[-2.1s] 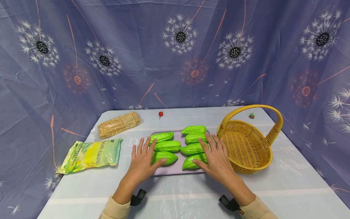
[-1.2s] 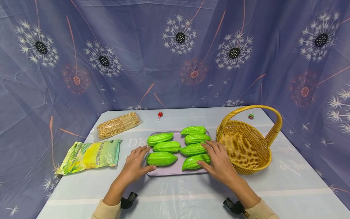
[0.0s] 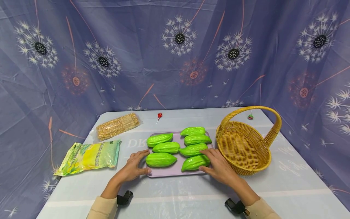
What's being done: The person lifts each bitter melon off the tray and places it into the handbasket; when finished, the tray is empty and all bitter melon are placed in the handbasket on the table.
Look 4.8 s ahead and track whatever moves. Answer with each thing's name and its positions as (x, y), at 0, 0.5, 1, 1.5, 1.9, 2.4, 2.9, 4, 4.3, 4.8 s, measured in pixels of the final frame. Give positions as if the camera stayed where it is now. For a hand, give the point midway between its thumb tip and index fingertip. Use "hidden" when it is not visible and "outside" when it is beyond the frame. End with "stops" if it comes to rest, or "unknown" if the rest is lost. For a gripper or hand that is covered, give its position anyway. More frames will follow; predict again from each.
green bitter melon: (195, 162) (195, 163) (194, 163) (193, 163) (192, 162) (192, 162) (198, 160) (235, 143) (239, 139) (239, 131)
right hand: (200, 162) (200, 163) (199, 164) (197, 165) (196, 164) (197, 163) (204, 162) (243, 145) (248, 140) (247, 131)

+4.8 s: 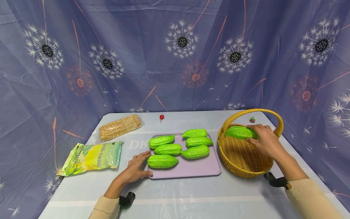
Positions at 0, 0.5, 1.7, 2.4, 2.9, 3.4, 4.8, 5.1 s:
green bitter melon: (241, 133) (240, 128) (235, 137) stops
right hand: (249, 134) (247, 128) (242, 137) (239, 137) (239, 135) (240, 129) (216, 154) (205, 156)

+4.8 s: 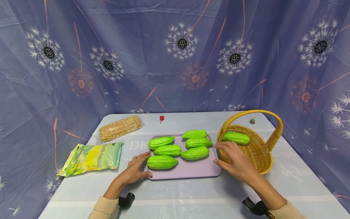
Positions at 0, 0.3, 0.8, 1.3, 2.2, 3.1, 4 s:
green bitter melon: (195, 153) (195, 153) (194, 154) (194, 154) (194, 155) (207, 147) (243, 144)
right hand: (216, 155) (204, 157) (196, 156) (195, 155) (195, 155) (211, 149) (247, 147)

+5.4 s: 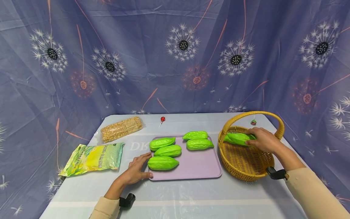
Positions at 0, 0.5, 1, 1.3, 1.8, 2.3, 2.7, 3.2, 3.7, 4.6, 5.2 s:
green bitter melon: (241, 140) (240, 142) (241, 146) stops
right hand: (246, 139) (244, 143) (245, 147) stops

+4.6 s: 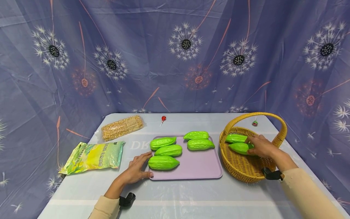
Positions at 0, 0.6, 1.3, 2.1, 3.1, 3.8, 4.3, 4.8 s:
right hand: (248, 150) (247, 149) (246, 143) (241, 146) (218, 160) (202, 159) (191, 157) (183, 152)

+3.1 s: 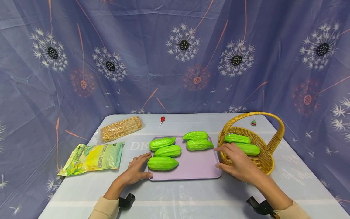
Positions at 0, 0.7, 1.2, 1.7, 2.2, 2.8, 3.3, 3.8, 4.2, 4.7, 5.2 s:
green bitter melon: (168, 151) (168, 151) (168, 151) (168, 151) (168, 151) (167, 151) (167, 151) (167, 152) (168, 150) (173, 148) (183, 147)
right hand: (216, 160) (201, 159) (190, 157) (182, 152) (176, 151) (173, 150) (170, 151) (171, 151) (171, 149) (177, 148) (187, 148)

